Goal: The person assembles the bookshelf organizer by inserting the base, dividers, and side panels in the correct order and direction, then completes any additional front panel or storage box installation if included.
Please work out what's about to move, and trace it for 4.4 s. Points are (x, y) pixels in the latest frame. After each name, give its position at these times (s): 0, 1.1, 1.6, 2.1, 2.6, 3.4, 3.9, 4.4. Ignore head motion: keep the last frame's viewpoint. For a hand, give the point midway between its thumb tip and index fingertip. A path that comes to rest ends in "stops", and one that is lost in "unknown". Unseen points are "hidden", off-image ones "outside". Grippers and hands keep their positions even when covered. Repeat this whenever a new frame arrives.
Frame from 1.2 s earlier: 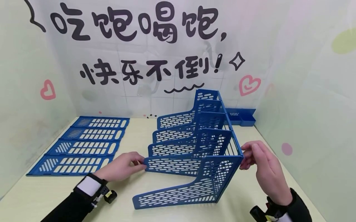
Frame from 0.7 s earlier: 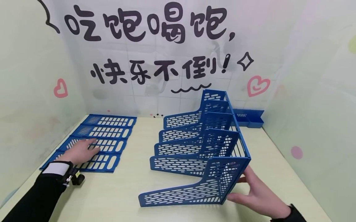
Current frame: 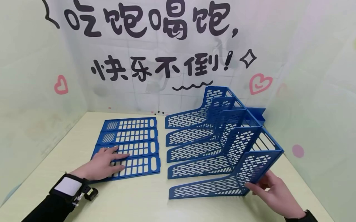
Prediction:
blue file rack divider assembly: (225, 147) (254, 154) (254, 154) (256, 151) (258, 151) (253, 150) (250, 149) (249, 149)
blue slotted base panel: (128, 147) (156, 158) (156, 158) (156, 159) stops
left hand: (122, 161) (154, 148) (150, 155) (150, 156) (151, 159) stops

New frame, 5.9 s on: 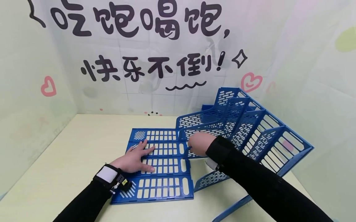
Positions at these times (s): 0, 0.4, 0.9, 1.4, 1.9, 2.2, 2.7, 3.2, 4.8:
right hand: (185, 151) (182, 146) (178, 148) (192, 184) (186, 168) (183, 165) (179, 167) (176, 147) (176, 143)

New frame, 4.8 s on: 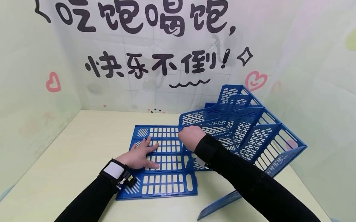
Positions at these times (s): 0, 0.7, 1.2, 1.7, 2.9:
right hand: (180, 141) (186, 161) (197, 187) (196, 183) (199, 184)

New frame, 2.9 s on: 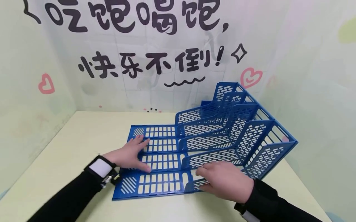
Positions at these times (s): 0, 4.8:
right hand: (195, 183) (193, 144)

